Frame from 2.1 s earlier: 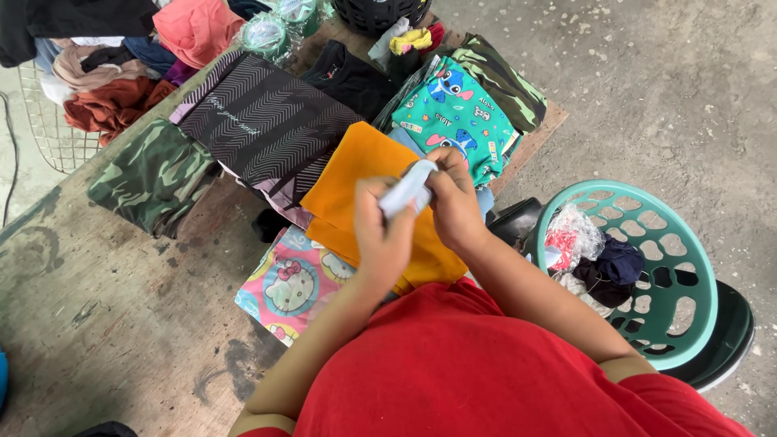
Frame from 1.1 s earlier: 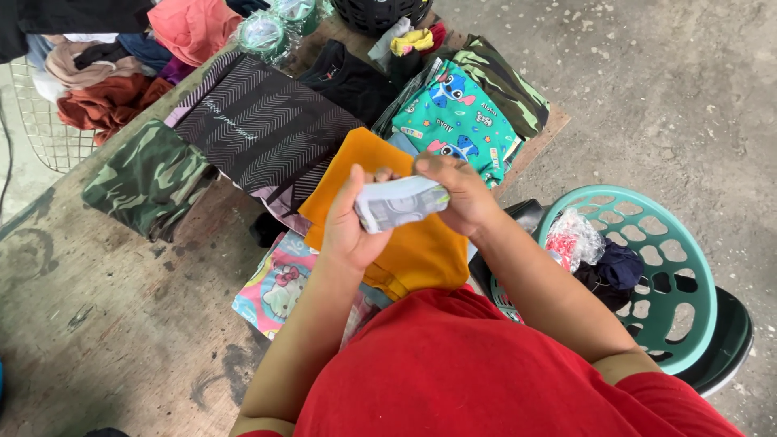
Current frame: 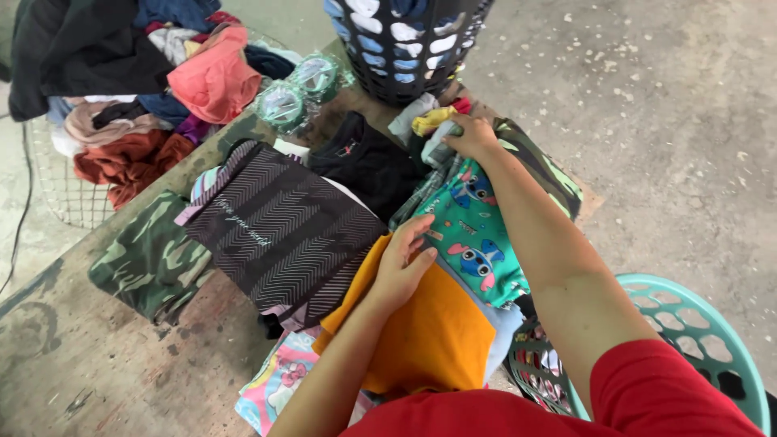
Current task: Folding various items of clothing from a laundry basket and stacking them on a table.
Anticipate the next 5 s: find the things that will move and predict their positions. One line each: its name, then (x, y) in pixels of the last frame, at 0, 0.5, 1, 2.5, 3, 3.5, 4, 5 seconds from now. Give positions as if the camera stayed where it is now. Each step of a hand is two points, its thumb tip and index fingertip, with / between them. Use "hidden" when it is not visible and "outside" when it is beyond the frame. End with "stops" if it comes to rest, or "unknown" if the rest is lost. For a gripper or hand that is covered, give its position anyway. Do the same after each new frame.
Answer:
white L'Amour print T-shirt: hidden hidden (576, 352) (457, 237) (417, 248) (400, 286) (404, 283) (375, 283)
left hand: (433, 251)/(432, 218) (499, 246)/(509, 224) (523, 329)/(537, 313) (304, 180)/(333, 137) (270, 260)/(272, 251) (311, 217)/(313, 214) (438, 215)/(429, 204) (243, 285)/(251, 274)
right hand: (444, 139)/(453, 114) (562, 219)/(564, 217) (521, 344)/(522, 328) (537, 253)/(535, 230) (480, 91)/(470, 70) (442, 242)/(433, 214) (451, 226)/(466, 189) (518, 201)/(515, 195)

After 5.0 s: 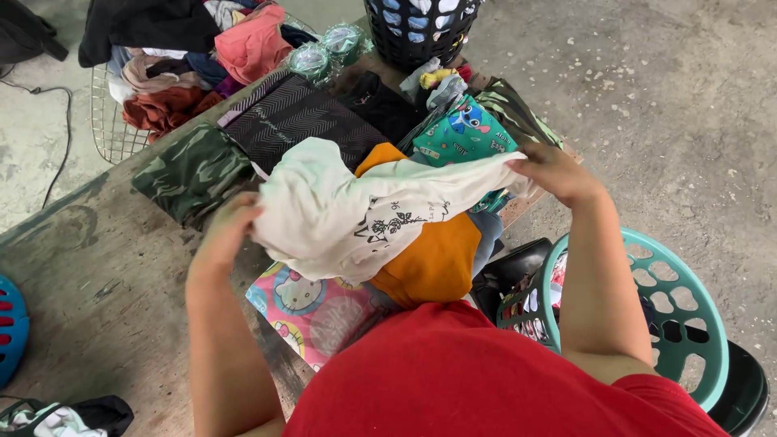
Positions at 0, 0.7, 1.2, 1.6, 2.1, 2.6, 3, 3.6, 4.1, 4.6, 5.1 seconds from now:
white L'Amour print T-shirt: (376, 209) (379, 195) (367, 205) (371, 212) (369, 218) (371, 218) (372, 214) (378, 207) (384, 199) (371, 163) (412, 141)
left hand: (257, 209)/(264, 202) (158, 156)/(169, 142) (201, 188)/(176, 172) (219, 209)/(209, 204) (218, 213)/(209, 209) (221, 212)/(213, 208) (212, 207)/(206, 207) (136, 194)/(144, 199) (225, 207)/(212, 194) (112, 113)/(104, 100) (197, 122)/(169, 87)
right hand: (511, 160)/(510, 159) (707, 65)/(705, 53) (549, 97)/(541, 79) (504, 147)/(506, 141) (415, 199)/(411, 188) (418, 191)/(416, 188) (529, 119)/(531, 128) (604, 108)/(602, 99) (561, 105)/(558, 94) outside (722, 21)/outside

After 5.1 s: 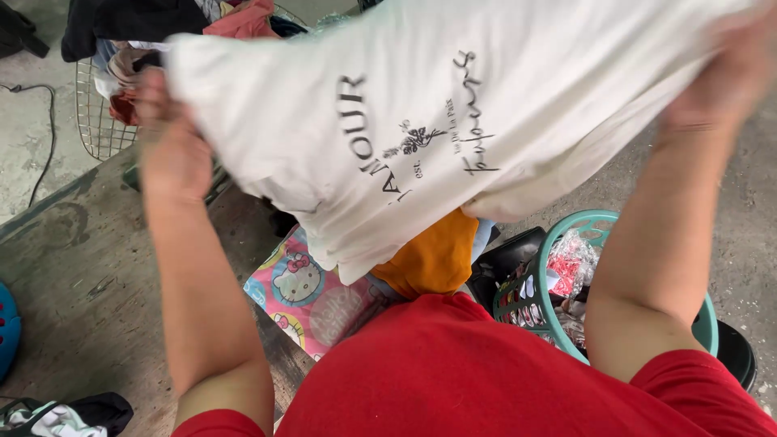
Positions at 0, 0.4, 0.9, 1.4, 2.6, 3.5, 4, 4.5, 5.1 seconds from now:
white L'Amour print T-shirt: (413, 134) (407, 184) (380, 201) (381, 222) (369, 225) (381, 229) (356, 221) (380, 198) (384, 218)
left hand: (194, 108)/(165, 71) (319, 236)/(310, 226) (189, 263)/(191, 253) (294, 185)/(280, 175) (188, 146)/(176, 134) (228, 206)/(214, 203) (174, 200)/(149, 200) (198, 182)/(185, 175) (237, 244)/(226, 237)
right hand: (717, 22)/outside (527, 195)/(522, 199) (601, 194)/(595, 170) (514, 231)/(508, 236) (614, 142)/(605, 136) (498, 169)/(505, 177) (485, 171)/(489, 159) (567, 80)/(576, 74) (518, 139)/(522, 133)

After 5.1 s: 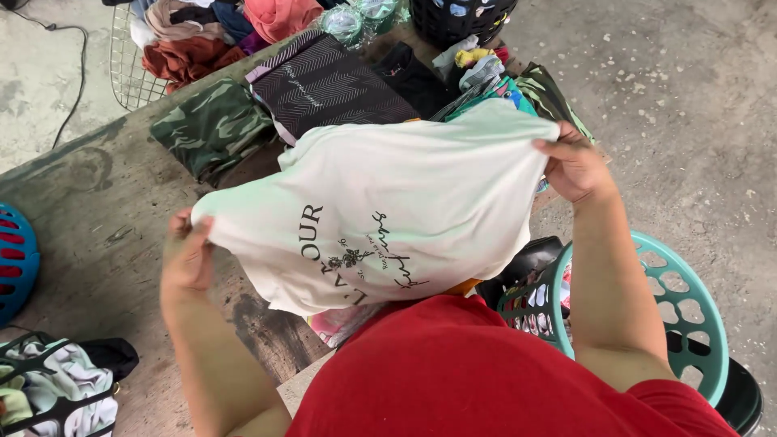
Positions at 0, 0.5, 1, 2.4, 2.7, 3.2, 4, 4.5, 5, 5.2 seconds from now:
white L'Amour print T-shirt: (382, 212) (377, 215) (381, 222) (365, 83) (405, 171) (395, 181) (390, 190) (404, 193) (413, 193) (409, 197)
left hand: (227, 221)/(218, 212) (217, 216)/(219, 212) (216, 218)/(225, 217) (104, 158)/(100, 130) (254, 260)/(252, 241) (197, 248)/(196, 222) (237, 316)/(246, 287) (301, 256)/(308, 250) (308, 249)/(316, 239) (276, 225)/(272, 227)
right hand: (532, 146)/(536, 139) (526, 146)/(515, 134) (532, 152)/(521, 140) (667, 59)/(658, 51) (581, 126)/(580, 116) (585, 105)/(577, 93) (575, 169)/(563, 147) (340, 228)/(324, 207) (386, 258)/(377, 267) (424, 157)/(420, 144)

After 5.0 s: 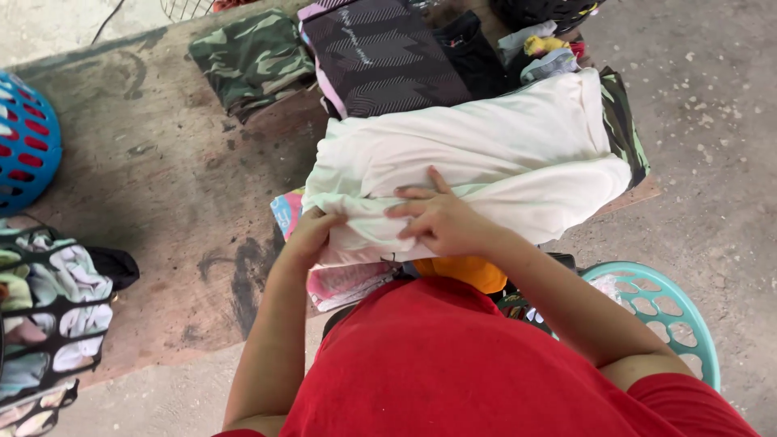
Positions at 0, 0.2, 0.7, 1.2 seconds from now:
white L'Amour print T-shirt: (461, 176) (450, 181) (444, 173) (452, 206)
left hand: (341, 211)/(349, 203) (311, 180)/(307, 181) (295, 137)/(281, 125) (311, 242)/(301, 224)
right hand: (423, 235)/(412, 243) (483, 142)/(483, 127) (606, 89)/(604, 74) (612, 193)/(619, 190)

